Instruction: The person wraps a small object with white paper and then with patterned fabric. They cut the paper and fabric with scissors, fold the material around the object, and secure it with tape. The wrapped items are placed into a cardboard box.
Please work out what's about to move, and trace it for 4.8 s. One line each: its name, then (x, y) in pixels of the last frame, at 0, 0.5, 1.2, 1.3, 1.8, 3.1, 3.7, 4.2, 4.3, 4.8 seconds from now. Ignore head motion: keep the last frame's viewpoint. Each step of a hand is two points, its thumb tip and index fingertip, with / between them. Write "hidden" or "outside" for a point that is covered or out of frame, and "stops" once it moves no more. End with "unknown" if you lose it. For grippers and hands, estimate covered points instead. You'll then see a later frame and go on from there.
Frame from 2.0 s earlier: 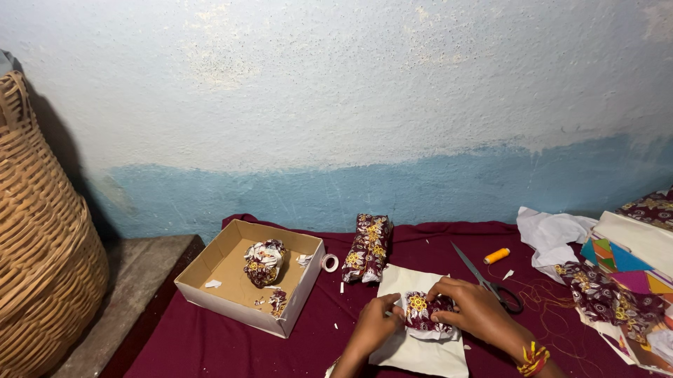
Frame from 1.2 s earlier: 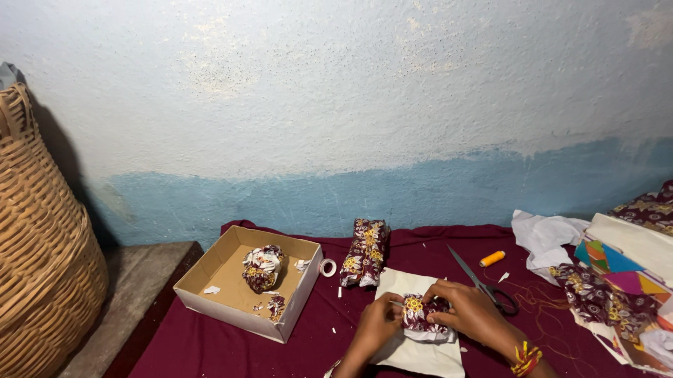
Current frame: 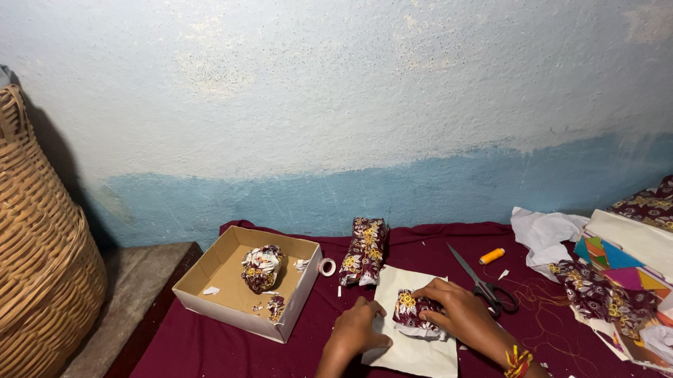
maroon floral wrapping sheet with white back: (410, 329) (410, 329) (421, 319) stops
left hand: (389, 348)/(381, 315) (397, 363)/(409, 345) (418, 313)/(412, 303) (418, 311)/(408, 305) (414, 308)/(409, 301) (417, 311)/(411, 306) stops
right hand: (420, 319)/(413, 296) (418, 318)/(410, 295) (423, 317)/(416, 295) (424, 314)/(416, 297) (424, 312)/(421, 303) (423, 294)/(420, 292) (431, 301)/(424, 288) (429, 312)/(424, 294) (428, 314)/(424, 298) (427, 320)/(420, 297)

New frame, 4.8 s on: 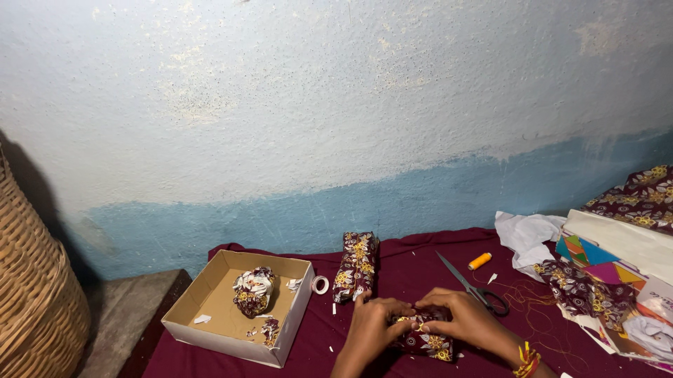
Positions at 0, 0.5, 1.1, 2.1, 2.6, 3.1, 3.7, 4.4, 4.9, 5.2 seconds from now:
loose yellow thread: (529, 305) (529, 305) (529, 305) (529, 305) (529, 305) (529, 305) (529, 305) (529, 305) (527, 326) (525, 319)
left hand: (415, 325)/(410, 316) (413, 346)/(401, 306) (405, 347)/(394, 293) (414, 356)/(405, 311) (414, 344)/(407, 308) (414, 341)/(407, 312) stops
right hand: (426, 329)/(417, 307) (424, 334)/(414, 314) (425, 338)/(411, 305) (425, 343)/(410, 316) (425, 335)/(411, 313) (425, 332)/(414, 313) (514, 265)/(513, 260) (492, 298)/(494, 297) (500, 308)/(501, 306) (503, 290)/(503, 297)

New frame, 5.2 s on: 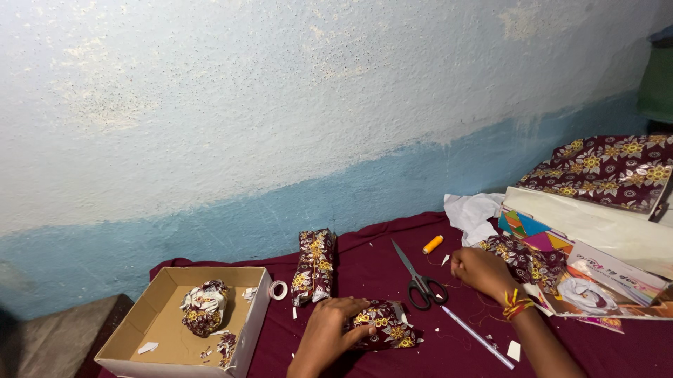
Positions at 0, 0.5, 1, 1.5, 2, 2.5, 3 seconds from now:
loose yellow thread: (473, 298) (474, 296) (474, 299) (475, 299) (448, 286) (464, 289) (481, 288)
right hand: (458, 270)/(458, 277) (454, 260)/(456, 266) (453, 267)/(456, 274) (457, 274)/(459, 278) (425, 257)/(425, 258) (452, 250)/(449, 245) (499, 242)/(499, 239)

